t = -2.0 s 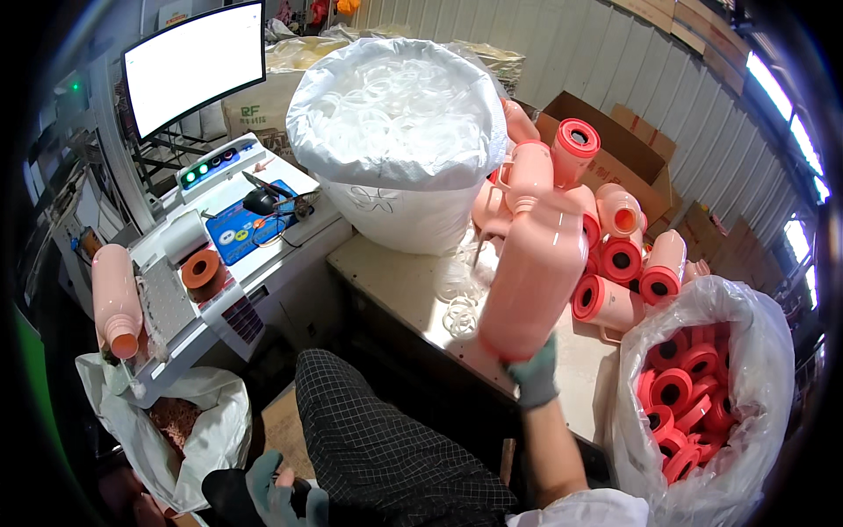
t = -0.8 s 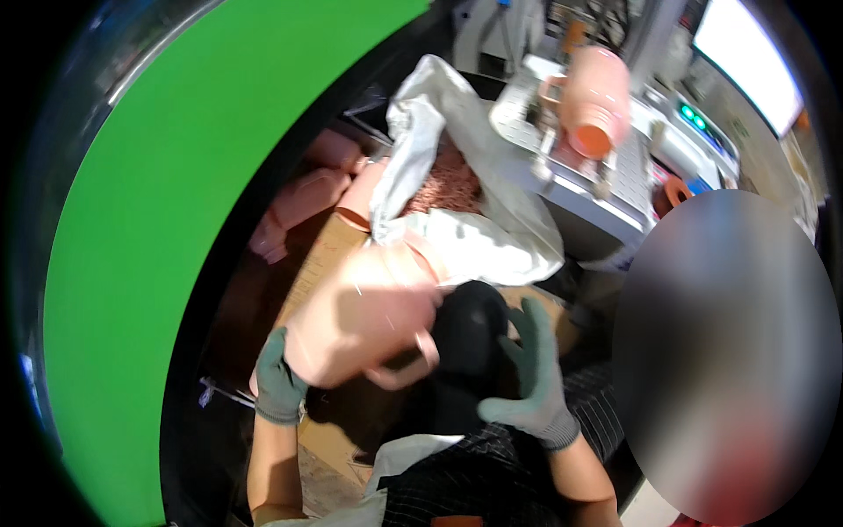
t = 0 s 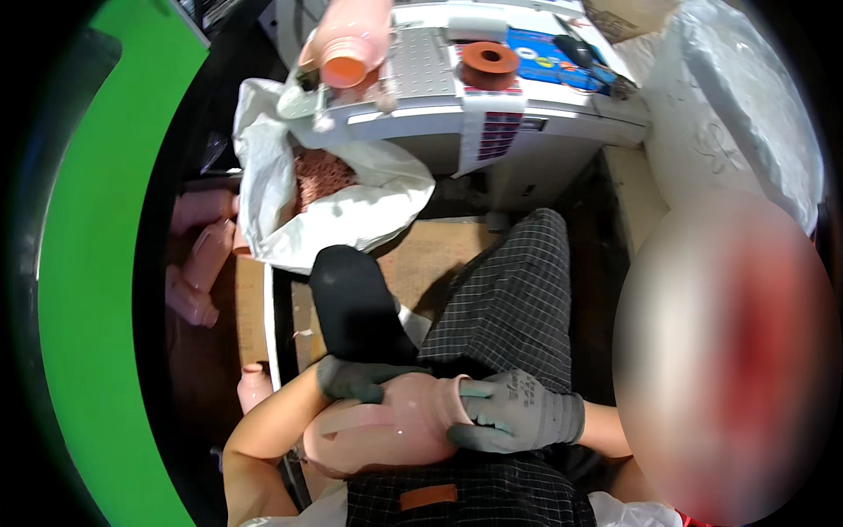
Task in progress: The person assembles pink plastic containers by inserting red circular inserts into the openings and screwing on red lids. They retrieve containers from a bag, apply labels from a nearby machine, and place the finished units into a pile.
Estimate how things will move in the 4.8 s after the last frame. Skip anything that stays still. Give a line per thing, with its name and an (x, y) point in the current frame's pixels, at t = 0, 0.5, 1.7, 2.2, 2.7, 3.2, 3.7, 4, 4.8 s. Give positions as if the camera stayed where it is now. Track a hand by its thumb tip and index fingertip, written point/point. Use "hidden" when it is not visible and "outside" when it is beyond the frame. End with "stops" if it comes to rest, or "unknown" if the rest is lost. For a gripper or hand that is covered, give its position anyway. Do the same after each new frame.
pink plastic jug: (385, 424) (371, 422) (462, 347) (444, 347) (457, 342) (450, 332) (420, 324) (374, 311) (516, 332)
white plastic ring: hidden hidden hidden hidden (668, 326) (465, 288) hidden hidden hidden
left hand: (377, 406)/(434, 382) (363, 439)/(419, 423) (429, 364)/(428, 292) (437, 374)/(441, 297) (439, 354)/(439, 289) (465, 360)/(465, 313) (429, 345)/(414, 310) (380, 313)/(381, 286) (395, 223)/(406, 203)
right hand: (462, 438)/(455, 424) (453, 362)/(441, 344) (473, 371)/(513, 312) (635, 317)/(640, 320) (673, 321)/(673, 328) (470, 343)/(476, 310) (425, 372)/(418, 337) (377, 367)/(375, 339) (547, 324)/(573, 282)

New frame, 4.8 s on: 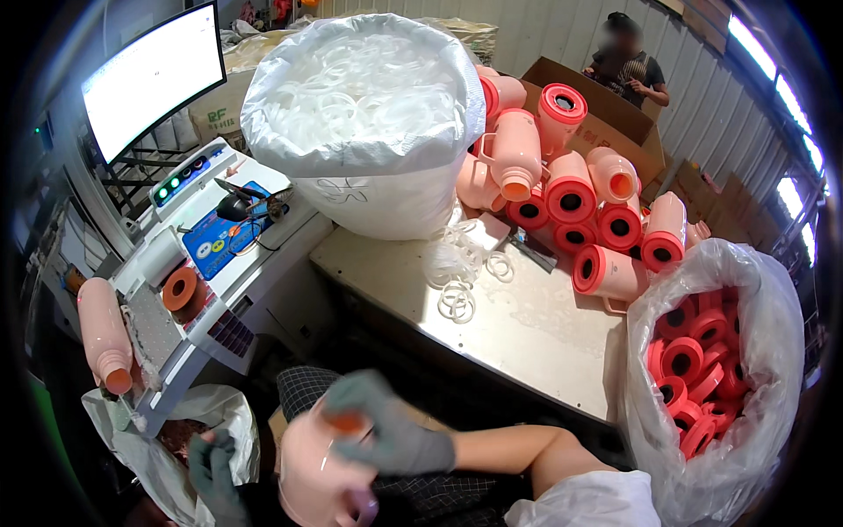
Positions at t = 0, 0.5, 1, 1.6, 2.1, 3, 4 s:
pink plastic jug: (105, 332) (105, 332) (105, 332) (105, 332) (105, 332) (98, 341) outside
pink plastic jug: (323, 468) (370, 403) (374, 376) (356, 384) (355, 389) (301, 332) (98, 334)
red barcode sticker: hidden hidden hidden (218, 331) (307, 392) (279, 278) hidden
left hand: (217, 454)/(215, 433) (238, 382)/(230, 367) (237, 362)/(222, 350) (224, 334)/(215, 331) (296, 403)/(301, 395) (141, 401)/(129, 386) outside/(253, 502)
right hand: (339, 444)/(329, 403) (452, 431)/(438, 366) (440, 413)/(435, 346) (422, 440)/(428, 364) (415, 450)/(424, 373) (380, 381)/(373, 317) (128, 373)/(99, 353)

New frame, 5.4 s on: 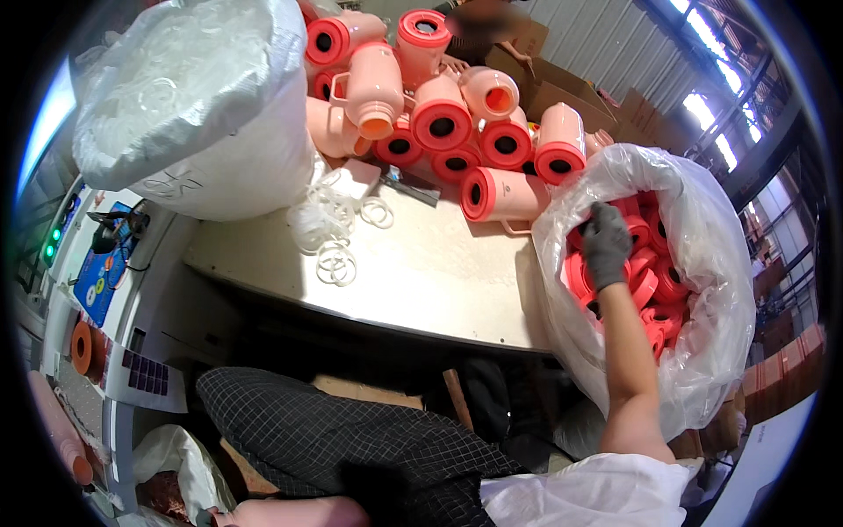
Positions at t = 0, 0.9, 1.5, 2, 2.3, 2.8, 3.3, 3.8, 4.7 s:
pink plastic jug: (296, 515) (252, 506) (249, 503) outside (268, 498) (425, 245) hidden hidden hidden
red round lid: (603, 217) (233, 452) (254, 441) (329, 429) (334, 405) hidden hidden hidden hidden
red barcode sticker: hidden (257, 466) (283, 459) (341, 499) (334, 474) hidden hidden hidden hidden
left hand: (228, 525)/(210, 508) outside/(247, 518) outside outside outside/(227, 521) (249, 496)/(236, 473) (299, 517)/(272, 514) outside outside
right hand: (594, 219)/(595, 207) (275, 481)/(226, 449) (303, 443)/(254, 408) (270, 264)/(221, 285) (286, 316)/(225, 313) (434, 262)/(409, 244) (513, 140)/(511, 135) (410, 185)/(413, 157) (288, 513)/(271, 500)

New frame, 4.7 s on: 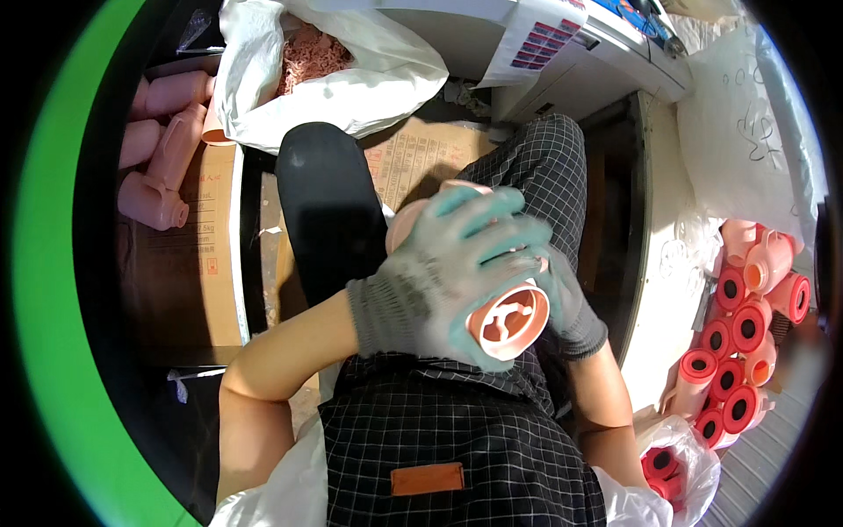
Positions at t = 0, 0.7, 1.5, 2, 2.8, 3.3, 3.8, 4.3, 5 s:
pink plastic jug: (461, 263) (467, 267) (474, 260) (505, 279) (504, 269) (494, 189) (462, 200) (522, 191) (593, 209)
red barcode sticker: hidden hidden hidden hidden (535, 27) (431, 89) (440, 112) (448, 134) hidden
pink plastic scrap piece: (507, 316) (514, 177) outside hidden hidden hidden hidden hidden hidden
left hand: (504, 339)/(537, 257) (531, 348)/(552, 293) (524, 312)/(525, 237) (492, 100)/(474, 77) (531, 35)/(525, 20) (414, 94)/(415, 101) (392, 185)/(392, 177) (462, 181)/(436, 128) (435, 227)/(406, 173)
right hand: (529, 246)/(509, 214) (525, 350)/(540, 328) (425, 160)/outside (538, 342)/(557, 266) (539, 357)/(559, 276) (492, 304)/(550, 235) (467, 309)/(492, 268) (510, 312)/(566, 254) (533, 266)/(592, 223)

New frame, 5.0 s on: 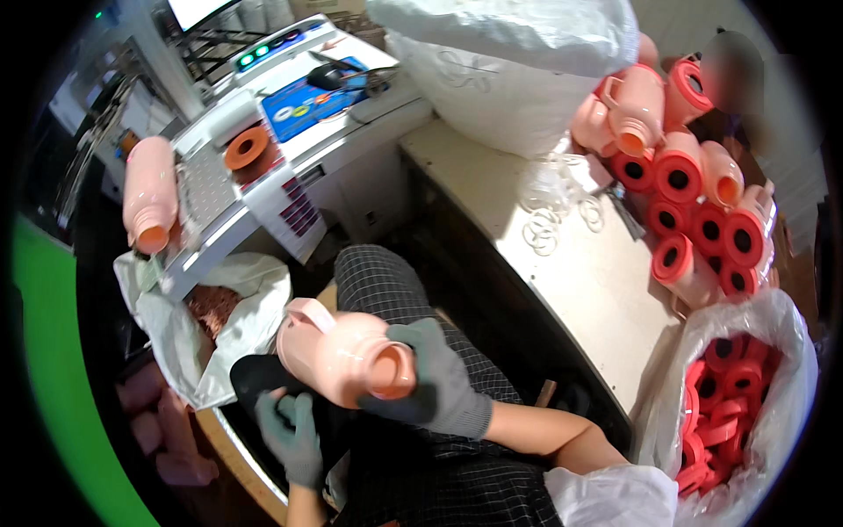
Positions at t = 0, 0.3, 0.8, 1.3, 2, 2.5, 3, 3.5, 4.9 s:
pink plastic jug: (150, 192) (150, 192) (150, 192) (150, 192) (150, 192) (150, 192) (150, 192) (150, 192) (275, 444)
pink plastic jug: (342, 356) (329, 389) (302, 389) (295, 381) (294, 383) (299, 384) (307, 388) (380, 354) (142, 199)
white plastic ring: hidden hidden (583, 220) (310, 345) (316, 377) hidden hidden hidden hidden
left hand: (322, 405)/(286, 384) (356, 404)/(305, 370) (361, 385)/(303, 354) (354, 389)/(309, 363) (328, 400)/(315, 389) (323, 395)/(307, 374) (328, 383)/(313, 360) (306, 340)/(248, 306) (295, 433)/(261, 389)
right hand: (366, 402)/(383, 340) (422, 341)/(423, 314) (583, 226)/(588, 228) (334, 386)/(331, 370) (348, 416)/(339, 396) (349, 408)/(339, 395) (344, 413)/(346, 396) (462, 319)/(454, 296) (179, 227)/(159, 227)

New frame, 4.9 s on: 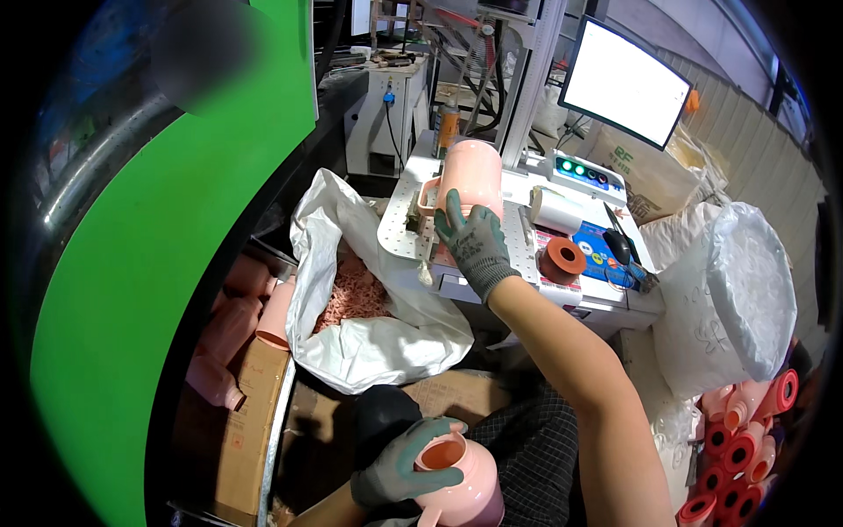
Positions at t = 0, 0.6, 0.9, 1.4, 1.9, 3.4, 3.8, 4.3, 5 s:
pink plastic jug: (458, 482) (455, 477) (471, 470) (467, 474) (490, 431) (514, 459) (724, 458) hidden hidden
pink plastic jug: (469, 187) (487, 200) stops
red round lid: hidden hidden hidden hidden (642, 431) (573, 462) hidden hidden hidden
red barcode sticker: hidden hidden hidden hidden (504, 429) (535, 470) hidden hidden hidden
left hand: (458, 480)/(457, 428) (410, 453)/(425, 402) (452, 435)/(458, 395) (449, 430)/(454, 393) (416, 411)/(416, 396) (471, 456)/(460, 437) (536, 463)/(537, 437) (477, 459)/(481, 449) (288, 345)/(287, 347)
right hand: (462, 237)/(443, 215) (567, 435)/(593, 410) outside unknown

